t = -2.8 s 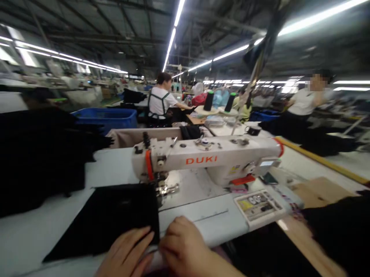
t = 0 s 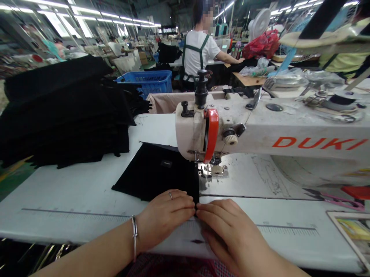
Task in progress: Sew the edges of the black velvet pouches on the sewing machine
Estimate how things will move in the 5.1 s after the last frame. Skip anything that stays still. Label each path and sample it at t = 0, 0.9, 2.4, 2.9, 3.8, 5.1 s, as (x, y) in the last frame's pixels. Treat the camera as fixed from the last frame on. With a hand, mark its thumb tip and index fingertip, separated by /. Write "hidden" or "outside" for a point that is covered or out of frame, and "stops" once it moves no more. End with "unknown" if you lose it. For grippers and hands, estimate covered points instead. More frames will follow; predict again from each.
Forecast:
black velvet pouch: (162, 175) (164, 150) (149, 209) (168, 218) (168, 216) (167, 225)
left hand: (190, 215)/(198, 214) (191, 175)/(196, 175) (179, 181)/(197, 174) (187, 190)/(199, 174) (162, 197)/(157, 172) outside
right hand: (210, 231)/(195, 218) (206, 191)/(198, 180) (207, 185)/(198, 176) (207, 186)/(198, 179) (211, 205)/(199, 201) outside

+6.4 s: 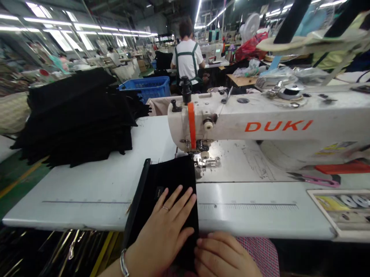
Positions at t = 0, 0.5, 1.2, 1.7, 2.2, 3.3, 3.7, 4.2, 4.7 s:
black velvet pouch: (165, 204) (165, 186) (168, 160) (170, 147) (169, 138) (161, 195) (160, 198) (159, 193) (160, 190)
left hand: (187, 227)/(199, 203) (189, 219)/(198, 207) (187, 196)/(194, 196) (185, 173)/(193, 174) (186, 160)/(191, 162) (178, 191)/(177, 192) (185, 181)/(195, 170) (183, 183)/(200, 177) (183, 178)/(192, 177)

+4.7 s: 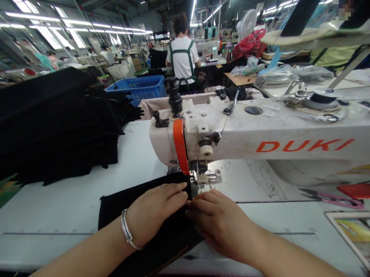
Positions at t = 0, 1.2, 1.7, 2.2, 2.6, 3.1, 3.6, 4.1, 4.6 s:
black velvet pouch: (147, 222) (142, 192) (144, 200) (146, 209) (150, 212) (150, 210) (147, 211) (151, 189) (152, 172)
left hand: (176, 202)/(187, 200) (177, 206)/(196, 195) unknown

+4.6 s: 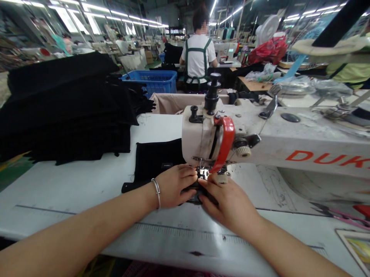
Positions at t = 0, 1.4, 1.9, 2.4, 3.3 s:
black velvet pouch: (164, 165) (166, 162) (166, 160) (165, 159) (164, 158)
left hand: (197, 191)/(200, 183) (195, 184)/(198, 185) (195, 180)/(197, 183) (195, 176)/(198, 177) (193, 176)/(196, 177)
right hand: (205, 196)/(200, 182) (206, 191)/(202, 187) (207, 186)/(202, 188) (207, 183)/(203, 183) (206, 182)/(202, 183)

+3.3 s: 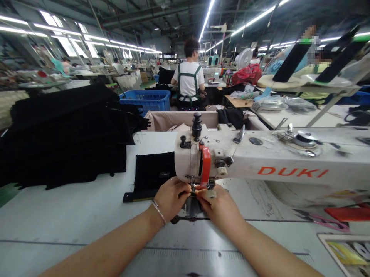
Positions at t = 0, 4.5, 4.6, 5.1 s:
black velvet pouch: (159, 175) (135, 265) outside outside
left hand: (187, 191)/(190, 192) outside/(149, 245) (133, 276)/(141, 252) outside/(125, 266)
right hand: (200, 197)/(196, 198) outside outside outside

